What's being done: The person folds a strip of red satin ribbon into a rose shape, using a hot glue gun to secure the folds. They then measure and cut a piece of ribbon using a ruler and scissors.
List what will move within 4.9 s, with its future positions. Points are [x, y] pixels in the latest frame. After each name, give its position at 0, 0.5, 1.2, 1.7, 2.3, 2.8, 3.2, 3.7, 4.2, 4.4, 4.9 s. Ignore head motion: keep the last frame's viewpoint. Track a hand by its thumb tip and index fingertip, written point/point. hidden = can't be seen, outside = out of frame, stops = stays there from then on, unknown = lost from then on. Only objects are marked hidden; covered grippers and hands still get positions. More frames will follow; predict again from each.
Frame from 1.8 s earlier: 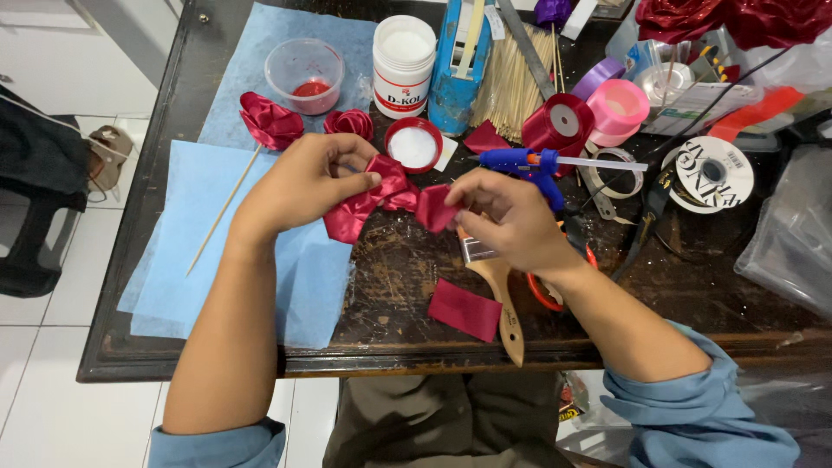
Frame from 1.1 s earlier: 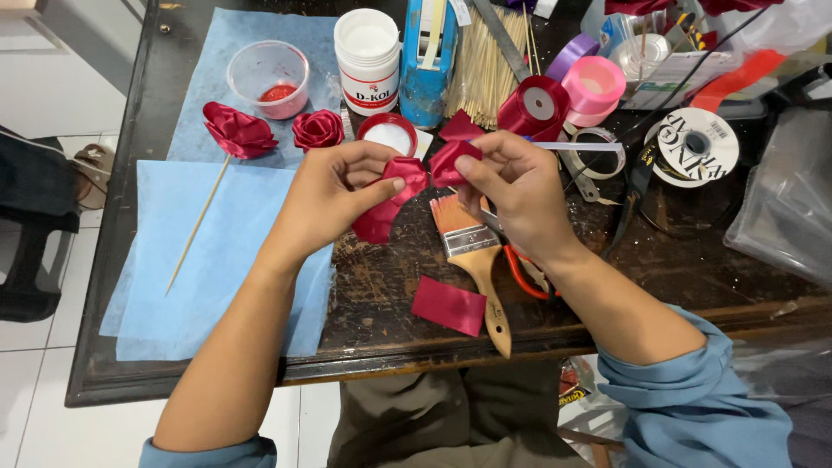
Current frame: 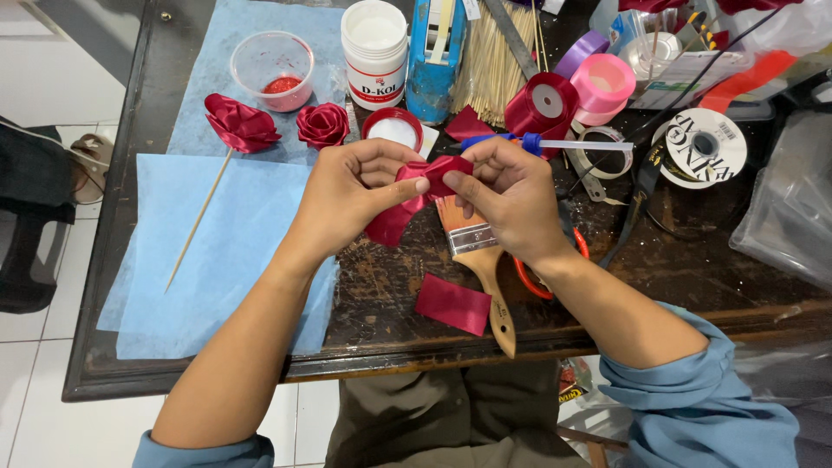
chain of red satin petals: [402, 203] [408, 201] [388, 179] [394, 175] [398, 196] [391, 193] [346, 182] [319, 175] [316, 174] [325, 183] [368, 204]
folded red satin petal: [449, 174] [451, 185] [421, 143] [416, 148] [426, 160] [416, 153] [369, 136] [340, 132] [338, 132] [352, 140] [393, 168]
folded red satin petal: [381, 193] [381, 193] [381, 193] [381, 193] [381, 193] [381, 193] [381, 193] [381, 193] [375, 215] [413, 236] [439, 200]
left hand: [426, 191]/[422, 162] [437, 196]/[437, 178] [405, 161]/[396, 137] [400, 160]/[394, 150] [422, 175]/[415, 137] [412, 165]/[399, 126] [371, 151]/[357, 113] [351, 151]/[350, 131] [347, 147]/[348, 131] [351, 147]/[350, 140] [393, 181]/[392, 149]
right hand: [446, 176]/[454, 168] [434, 199]/[440, 191] [487, 226]/[503, 226] [494, 180]/[508, 156] [505, 162]/[527, 177] [494, 177]/[511, 179] [490, 177]/[506, 174] [406, 212]/[419, 194] [389, 224]/[398, 210] [417, 247]/[426, 230] [433, 202]/[429, 183]

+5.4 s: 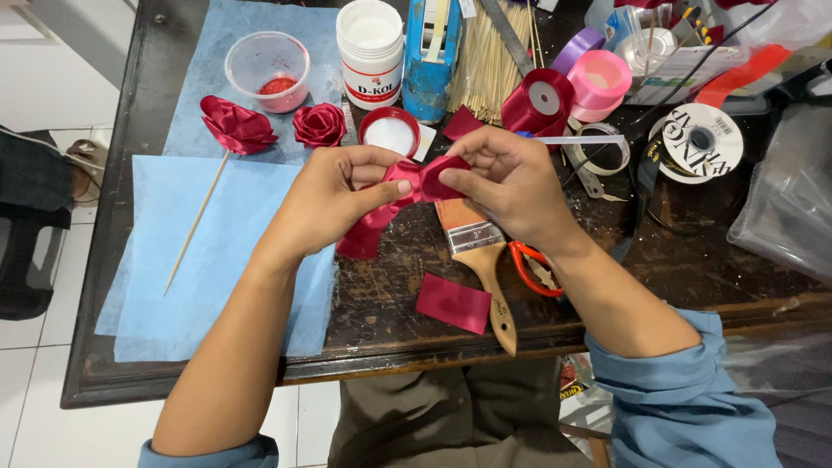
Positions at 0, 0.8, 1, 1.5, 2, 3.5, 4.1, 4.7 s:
chain of red satin petals: [380, 211] [395, 203] [397, 202] [407, 190] [385, 177] [376, 178] [378, 170] [405, 150]
left hand: [413, 192]/[414, 168] [417, 190]/[419, 168] [421, 194]/[420, 173] [428, 194]/[431, 179] [389, 155]/[381, 139] [396, 153]/[390, 127] [392, 136]/[390, 116] [369, 125]/[357, 113]
right hand: [443, 170]/[445, 152] [425, 199]/[428, 170] [425, 199]/[431, 186] [427, 205]/[435, 194] [521, 189]/[549, 163] [490, 150]/[494, 155] [513, 203]/[546, 207] [436, 145]/[443, 132]

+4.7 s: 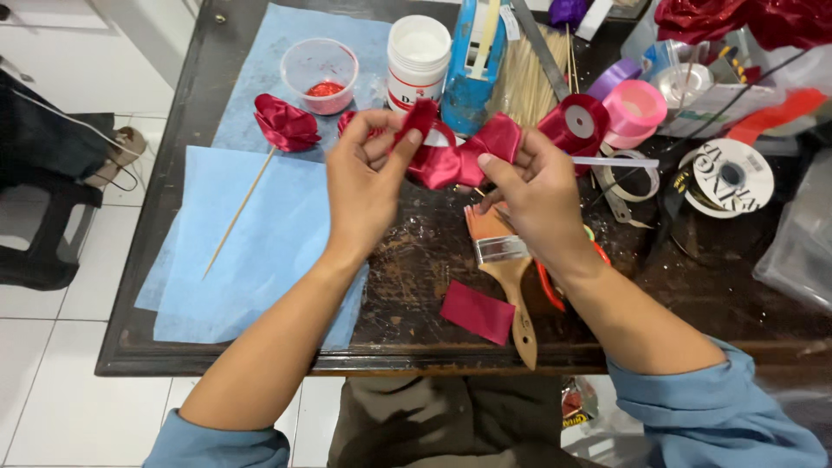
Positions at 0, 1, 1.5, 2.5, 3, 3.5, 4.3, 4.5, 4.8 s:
chain of red satin petals: [449, 159] [450, 194] [455, 205] [457, 215] [466, 197] [467, 190] [477, 185] stops
left hand: [418, 132]/[407, 120] [435, 173]/[441, 157] [454, 188]/[465, 176] [454, 200]/[464, 188] [470, 182]/[470, 150] [471, 196]/[475, 164] [471, 190]/[478, 147] stops
right hand: [478, 156]/[486, 145] [477, 178]/[470, 176] [476, 186]/[475, 184] [466, 191]/[461, 183] [475, 172]/[480, 171] [477, 166]/[485, 169] [486, 160]/[490, 161] stops

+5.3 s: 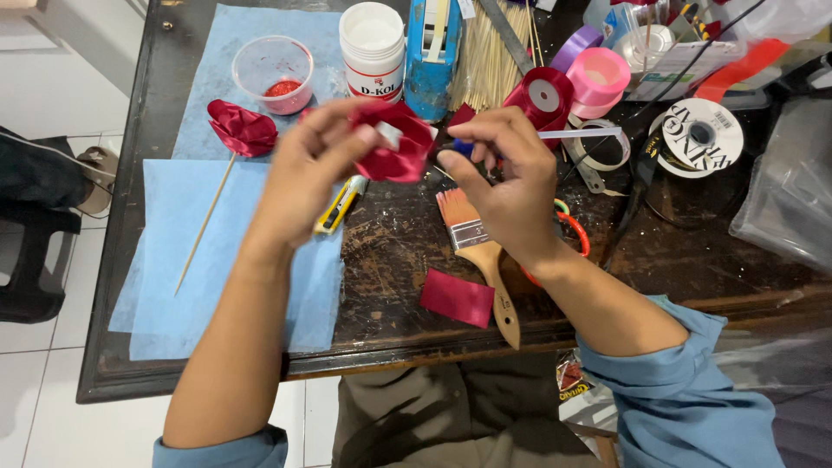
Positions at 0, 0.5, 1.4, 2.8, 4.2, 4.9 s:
chain of red satin petals: [393, 140] [305, 144] [365, 225] stops
blue hot glue gun: [501, 146] [501, 146] [501, 146] [507, 138] [668, 199] [668, 199]
long red satin ribbon strip: hidden hidden hidden hidden [529, 89] [434, 201]
left hand: [375, 133]/[378, 100] [306, 128]/[292, 111] [367, 205]/[360, 183] [413, 196]/[419, 182] [486, 147]/[509, 126] [447, 212]/[440, 198]
right hand: [443, 149]/[451, 132] [426, 172]/[426, 172] [425, 193]/[420, 201] [527, 169]/[538, 154] [668, 251]/[673, 243] [465, 205]/[456, 192]

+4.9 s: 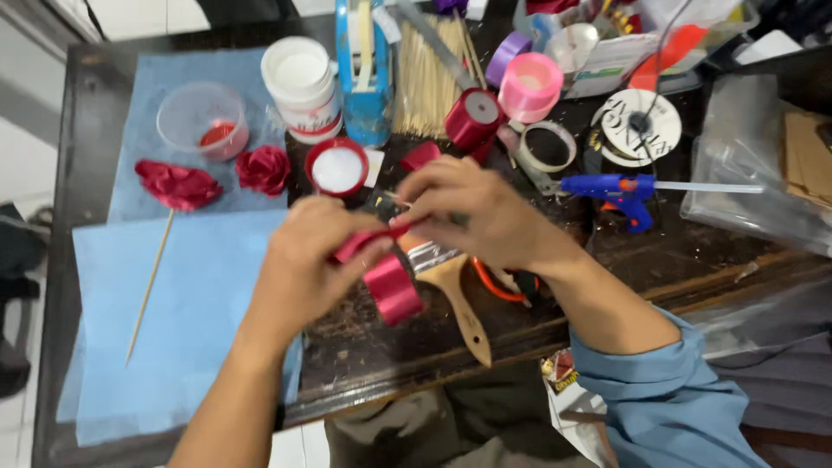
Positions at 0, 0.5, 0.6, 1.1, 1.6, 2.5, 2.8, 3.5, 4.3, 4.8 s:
long red satin ribbon strip: [377, 235] [321, 206] [310, 192] [346, 247] [341, 240] [353, 245] [345, 240] [362, 241] [346, 227] [368, 214]
small white card: [374, 166] [374, 166] [374, 166] [374, 166] [374, 166] [353, 188] [352, 185] [406, 127] [501, 90] [499, 157]
left hand: [391, 245]/[382, 232] [279, 179]/[268, 163] [233, 167]/[227, 158] [280, 198]/[286, 198] [323, 190]/[325, 197] [310, 192]/[315, 199] [314, 186]/[317, 194] [320, 192]/[323, 186] [292, 148]/[283, 181] [334, 179]/[338, 174]
right hand: [409, 235]/[398, 223] [415, 225]/[413, 223] [428, 198]/[429, 195] [420, 217]/[416, 224] [369, 176]/[384, 155] [363, 175]/[371, 178] [338, 202]/[364, 164] [430, 125]/[431, 113] [522, 57]/[534, 73] [456, 167]/[447, 155]

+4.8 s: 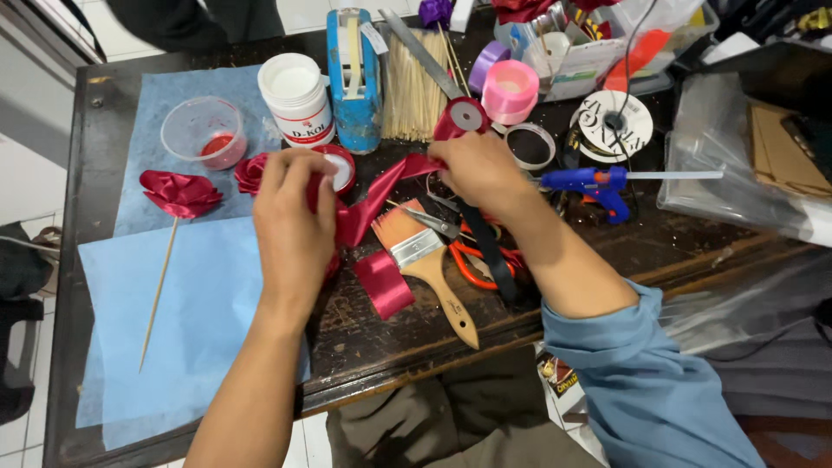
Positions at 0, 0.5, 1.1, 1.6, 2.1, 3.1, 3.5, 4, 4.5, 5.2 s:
long red satin ribbon strip: [361, 214] [343, 201] [363, 225] [293, 174] [403, 213] [384, 236] [382, 235] [382, 233] [386, 231] [393, 216]
small white card: [478, 155] [481, 202] [491, 179] [492, 197] [430, 186] [374, 177] [372, 178] [371, 182] [374, 178] [394, 169]
left hand: [328, 181]/[330, 175] [417, 205]/[425, 160] [334, 188]/[328, 202] [254, 143]/[248, 140] [399, 212]/[388, 210] [398, 203]/[391, 182] stops
right hand: [444, 170]/[435, 158] [430, 179]/[423, 176] [452, 148]/[443, 143] [438, 168]/[428, 146] [437, 106]/[416, 121] [394, 140]/[397, 128] [398, 144]/[397, 134] [391, 150]/[392, 143] [399, 141]/[394, 139] [416, 122]/[414, 118]

